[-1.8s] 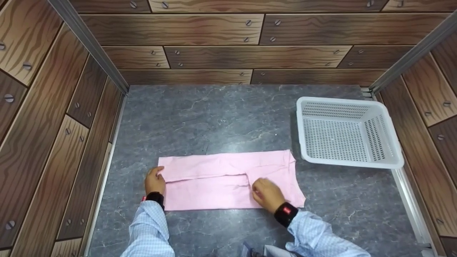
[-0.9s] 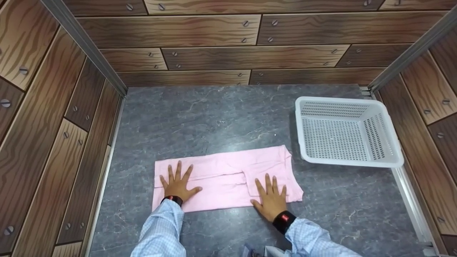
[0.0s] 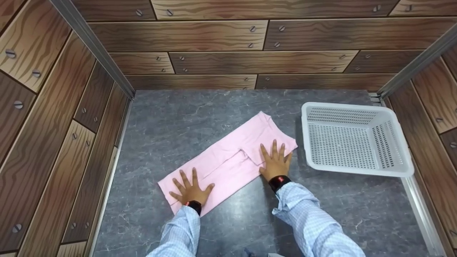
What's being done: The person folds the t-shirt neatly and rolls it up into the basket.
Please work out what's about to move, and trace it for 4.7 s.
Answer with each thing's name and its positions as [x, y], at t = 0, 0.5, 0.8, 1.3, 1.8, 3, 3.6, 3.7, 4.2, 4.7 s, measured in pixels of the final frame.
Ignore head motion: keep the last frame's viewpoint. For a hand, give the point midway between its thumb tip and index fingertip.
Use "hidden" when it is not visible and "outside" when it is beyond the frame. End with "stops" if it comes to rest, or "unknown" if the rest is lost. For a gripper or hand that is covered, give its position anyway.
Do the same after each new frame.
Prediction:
pink t-shirt: [227, 163] [229, 165] [229, 164] [235, 159] [241, 158] [250, 159] [251, 161] [251, 161] [251, 162] [251, 171]
right hand: [266, 160] [243, 184] [246, 180] [254, 172] [249, 181] [263, 192] [283, 189] [281, 193] [274, 218] [275, 226]

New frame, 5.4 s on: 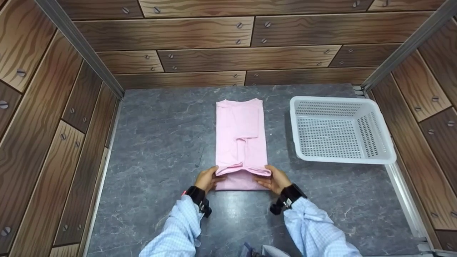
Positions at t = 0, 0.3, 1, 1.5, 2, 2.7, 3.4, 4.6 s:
pink t-shirt: [241, 146] [241, 146] [241, 146] [241, 151] [242, 163] stops
left hand: [227, 171] [229, 169] [239, 179] [240, 186] [241, 202] [240, 206] [227, 205] [224, 180]
right hand: [268, 169] [266, 166] [252, 180] [253, 186] [253, 202] [255, 207] [266, 198] [270, 178]

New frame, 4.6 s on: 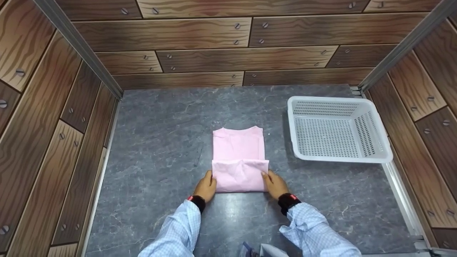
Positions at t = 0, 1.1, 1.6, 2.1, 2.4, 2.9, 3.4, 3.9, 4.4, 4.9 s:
pink t-shirt: [239, 161] [238, 166] [238, 165] [238, 165] [238, 165] [238, 165] [239, 165] [238, 165] [237, 171] [238, 171]
left hand: [222, 180] [221, 181] [236, 175] [231, 179] [229, 179] [236, 196] [237, 193] [238, 190] [235, 188] [226, 185]
right hand: [269, 177] [269, 177] [252, 173] [257, 176] [263, 177] [253, 193] [253, 192] [262, 189] [262, 189] [265, 180]

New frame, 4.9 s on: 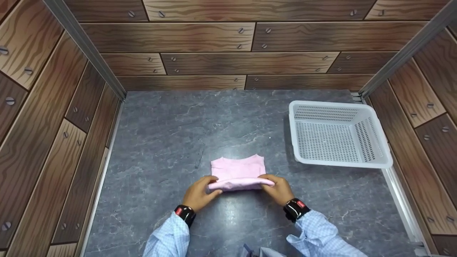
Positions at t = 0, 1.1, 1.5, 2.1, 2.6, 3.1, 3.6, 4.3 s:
left hand: [227, 187] [219, 161] [220, 166] [220, 174] [233, 172] [229, 179] stops
right hand: [266, 183] [269, 162] [268, 162] [270, 171] [255, 170] [253, 177] stops

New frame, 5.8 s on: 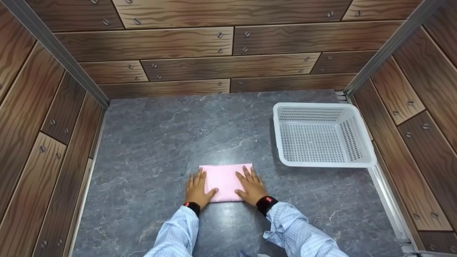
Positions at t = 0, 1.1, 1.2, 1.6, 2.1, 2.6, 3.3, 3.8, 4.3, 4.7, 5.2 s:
pink t-shirt: [226, 183] [227, 182] [227, 181] [226, 180] [230, 172] [244, 155] [279, 139] [302, 139] [311, 135] [312, 138] [310, 144]
left hand: [217, 182] [209, 184] [209, 183] [208, 179] [210, 173] [222, 156] [257, 140] [280, 140] [289, 138] [293, 140] [301, 143]
right hand: [243, 183] [256, 178] [256, 177] [256, 174] [261, 166] [275, 149] [311, 136] [334, 136] [344, 134] [345, 137] [338, 143]

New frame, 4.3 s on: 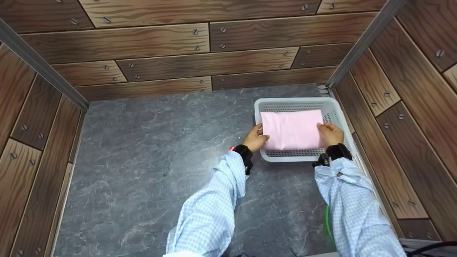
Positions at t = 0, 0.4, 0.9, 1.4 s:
pink t-shirt: [292, 130] [294, 133] [291, 139] [290, 140]
left hand: [271, 133] [276, 135] [282, 138] [285, 143]
right hand: [324, 128] [325, 130] [319, 137] [315, 139]

